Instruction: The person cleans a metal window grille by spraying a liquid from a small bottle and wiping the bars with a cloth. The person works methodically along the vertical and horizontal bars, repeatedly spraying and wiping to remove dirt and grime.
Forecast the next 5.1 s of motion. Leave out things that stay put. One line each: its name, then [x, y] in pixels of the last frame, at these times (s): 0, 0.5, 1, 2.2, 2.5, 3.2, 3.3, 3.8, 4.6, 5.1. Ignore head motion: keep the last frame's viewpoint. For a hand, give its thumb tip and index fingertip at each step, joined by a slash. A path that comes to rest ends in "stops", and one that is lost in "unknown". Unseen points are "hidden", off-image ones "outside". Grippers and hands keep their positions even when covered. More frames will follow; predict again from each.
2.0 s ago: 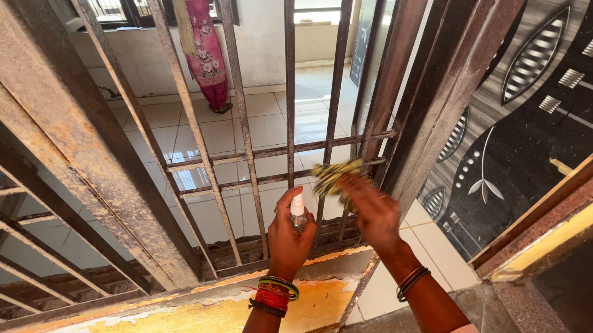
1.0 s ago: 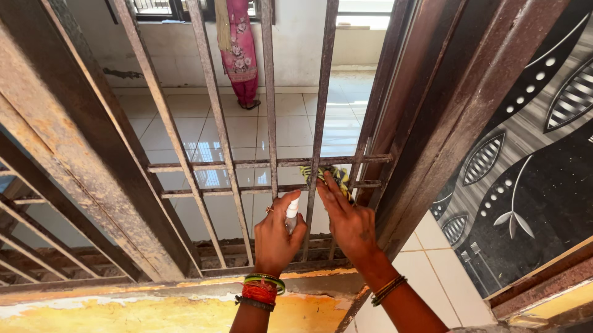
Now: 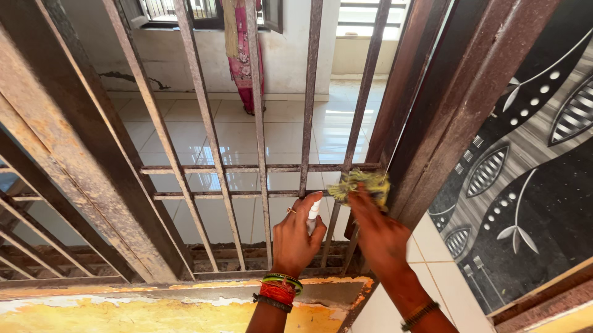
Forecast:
small clear spray bottle with white nozzle: [312, 216] [327, 207] [333, 205] [334, 203] [333, 202] [332, 204] [333, 201] [332, 202] [329, 188] [316, 185]
yellow and black patterned cloth: [361, 188] [345, 194] [362, 184] [360, 178] [372, 184] [355, 156] [355, 150] [383, 152] [377, 159] [368, 179]
left hand: [318, 219]/[316, 192] [334, 210]/[329, 182] [339, 211]/[332, 180] [343, 208]/[335, 176] [342, 208]/[334, 177] [341, 212]/[333, 178] [341, 211]/[333, 177] [339, 207]/[331, 176] [338, 190]/[331, 161] [327, 196]/[317, 157]
right hand: [369, 225]/[354, 195] [353, 189]/[356, 189] [363, 192]/[356, 180] [364, 190]/[357, 177] [371, 211]/[362, 189] [367, 160]/[366, 153] [369, 157]/[365, 150] [371, 166]/[364, 146] [373, 171]/[364, 146] [369, 201]/[367, 181]

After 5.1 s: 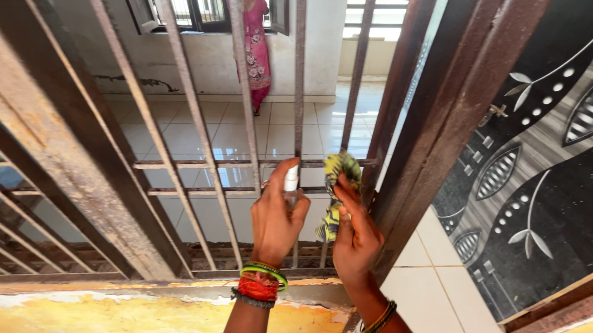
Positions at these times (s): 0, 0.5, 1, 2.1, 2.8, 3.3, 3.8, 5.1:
small clear spray bottle with white nozzle: [291, 187] [271, 188] [256, 184] [222, 192] [219, 200] [209, 198] [195, 200] [191, 206]
yellow and black patterned cloth: [340, 180] [306, 174] [305, 169] [265, 159] [254, 168] [235, 154] [236, 164] [253, 196]
left hand: [302, 198]/[291, 159] [280, 199]/[270, 161] [267, 189]/[253, 157] [235, 197]/[217, 164] [232, 206]/[216, 174] [223, 201]/[204, 171] [208, 201]/[190, 172] [201, 212]/[190, 179]
right hand: [342, 203]/[338, 183] [312, 161]/[305, 152] [299, 193]/[288, 176] [260, 185]/[245, 164] [250, 195]/[236, 169] [238, 176]/[228, 162] [238, 191]/[221, 165] [253, 213]/[245, 203]

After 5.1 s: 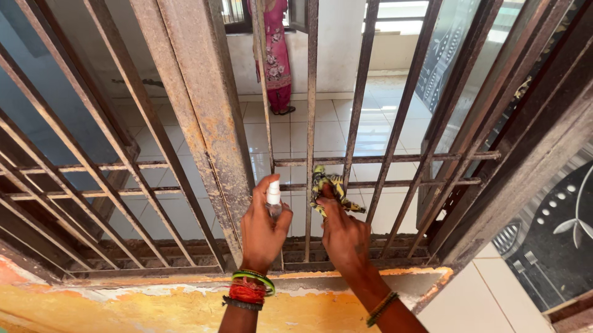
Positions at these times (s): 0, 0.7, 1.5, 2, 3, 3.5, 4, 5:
small clear spray bottle with white nozzle: [274, 201] [270, 201] [269, 206] [269, 208] [268, 207] [286, 203] [285, 208] [281, 207]
yellow and black patterned cloth: [329, 191] [314, 154] [298, 180] [299, 177] [301, 178] [317, 128] [315, 179] [315, 135]
left hand: [284, 207]/[272, 175] [283, 207]/[271, 175] [278, 213]/[267, 182] [278, 211]/[268, 184] [278, 210]/[266, 184] [294, 208]/[285, 180] [293, 212]/[284, 186] [290, 210]/[283, 185]
right hand: [329, 207]/[323, 198] [305, 183]/[299, 168] [301, 201]/[296, 195] [296, 186]/[294, 180] [296, 200]/[289, 187] [320, 164]/[310, 150] [327, 198]/[316, 184] [321, 161]/[315, 145]

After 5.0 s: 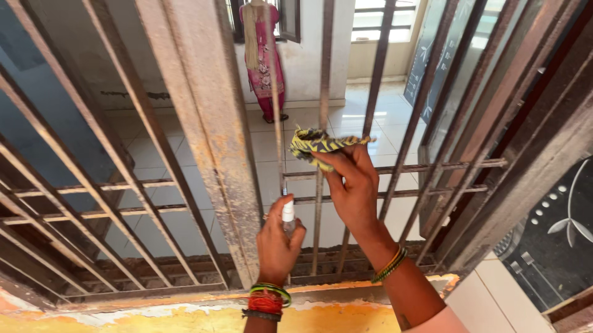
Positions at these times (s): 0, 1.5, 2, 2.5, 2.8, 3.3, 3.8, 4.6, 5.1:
small clear spray bottle with white nozzle: [288, 218] [238, 229] [239, 234] [240, 243] [245, 245] [244, 245] [223, 242] [229, 239] [237, 239]
yellow and black patterned cloth: [320, 145] [251, 175] [277, 266] [274, 215] [285, 268] [278, 278] [252, 215] [253, 197] [282, 257]
left hand: [297, 221]/[289, 195] [249, 233]/[238, 208] [248, 238]/[241, 213] [249, 248]/[241, 224] [253, 248]/[247, 226] [253, 247]/[246, 225] [234, 244]/[221, 220] [241, 241]/[226, 218] [248, 242]/[235, 218]
right hand: [327, 171]/[320, 155] [267, 180]/[257, 166] [276, 279]/[272, 272] [268, 226]/[266, 224] [283, 290]/[276, 279] [280, 295]/[279, 284] [263, 216]/[261, 209] [260, 208]/[266, 199] [280, 273]/[280, 266]

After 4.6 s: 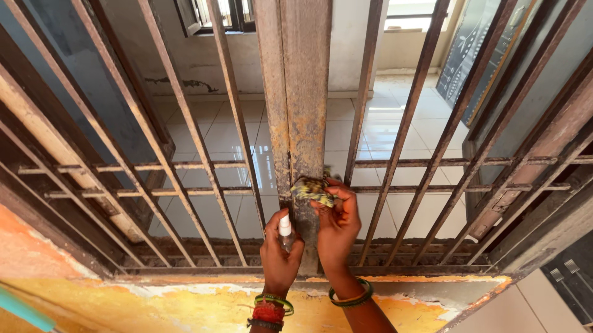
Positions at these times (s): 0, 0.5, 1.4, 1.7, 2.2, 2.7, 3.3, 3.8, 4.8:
small clear spray bottle with white nozzle: [285, 233] [293, 234] [289, 232] [287, 234] [279, 235] [266, 241] [258, 244] [259, 252] [249, 255]
yellow and black patterned cloth: [314, 191] [328, 253] [323, 257] [334, 175] [321, 206] [306, 254] [287, 220] [289, 175] [272, 208]
left hand: [296, 236]/[283, 211] [304, 237]/[291, 211] [298, 236]/[287, 211] [297, 237]/[286, 213] [289, 239]/[278, 212] [277, 246]/[263, 219] [271, 246]/[256, 224] [268, 250]/[259, 231] [258, 257]/[249, 236]
right hand: [321, 203]/[328, 193] [325, 270]/[326, 263] [324, 272]/[326, 261] [329, 196]/[329, 188] [307, 218]/[311, 215] [304, 271]/[300, 266] [288, 235]/[277, 226] [283, 197]/[283, 194] [270, 222]/[264, 214]

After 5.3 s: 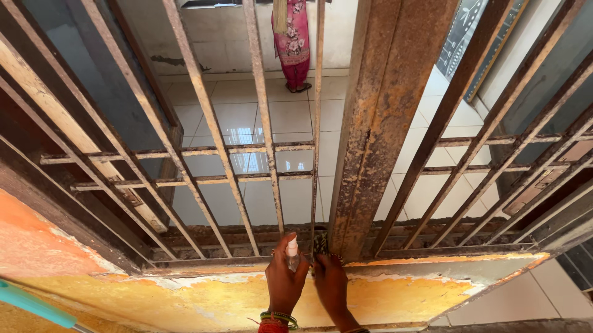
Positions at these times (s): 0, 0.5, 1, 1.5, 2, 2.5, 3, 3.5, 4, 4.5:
small clear spray bottle with white nozzle: [292, 253] [282, 253] [282, 239] [276, 239] [275, 242] [266, 242] [269, 244] [263, 248] [261, 249] [255, 244]
yellow and black patterned cloth: [321, 244] [318, 243] [317, 237] [330, 177] [314, 245] [294, 199] [300, 192] [301, 235] [287, 232] [280, 195]
left hand: [303, 253]/[290, 234] [292, 253]/[281, 233] [294, 239]/[282, 217] [287, 240]/[276, 218] [285, 243]/[273, 220] [277, 246]/[263, 222] [279, 246]/[268, 222] [275, 249]/[264, 226] [271, 250]/[261, 229] [266, 246]/[254, 222]
right hand: [318, 263]/[319, 257] [319, 250]/[319, 246] [314, 245]/[315, 245] [326, 193]/[326, 182] [315, 253]/[316, 250] [299, 234]/[298, 228] [310, 219]/[308, 212] [309, 264]/[303, 252] [292, 246]/[292, 246] [283, 219]/[284, 217]

